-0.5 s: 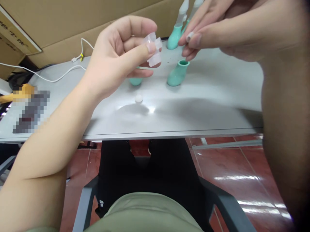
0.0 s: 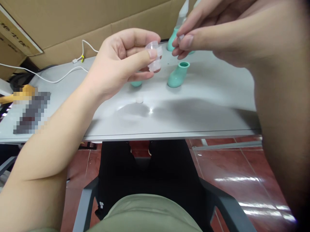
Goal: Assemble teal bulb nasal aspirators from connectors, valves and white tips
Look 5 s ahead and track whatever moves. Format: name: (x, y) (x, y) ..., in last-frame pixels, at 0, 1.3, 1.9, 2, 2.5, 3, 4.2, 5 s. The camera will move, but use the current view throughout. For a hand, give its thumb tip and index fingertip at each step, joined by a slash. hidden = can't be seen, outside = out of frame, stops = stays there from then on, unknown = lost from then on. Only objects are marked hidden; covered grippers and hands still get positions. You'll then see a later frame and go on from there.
clear plastic connector: (155, 56) (155, 49) (153, 53) (153, 53) (153, 54) (156, 58) (158, 48) (163, 57)
small white valve: (182, 39) (164, 49) (163, 54) (163, 54) (163, 55) (165, 59) (166, 47) hidden
left hand: (157, 60)/(158, 42) (157, 77)/(162, 40) (152, 85)/(161, 48) (151, 82)/(158, 44) (157, 80)/(164, 45) (155, 87)/(166, 51) (165, 57)/(170, 31) (173, 57)/(169, 53)
right hand: (174, 44)/(173, 28) (160, 56)/(164, 45) (156, 63)/(162, 46) (158, 64)/(162, 45) (156, 64)/(163, 47) (157, 60)/(162, 55) (160, 63)/(164, 47) (159, 69)/(151, 72)

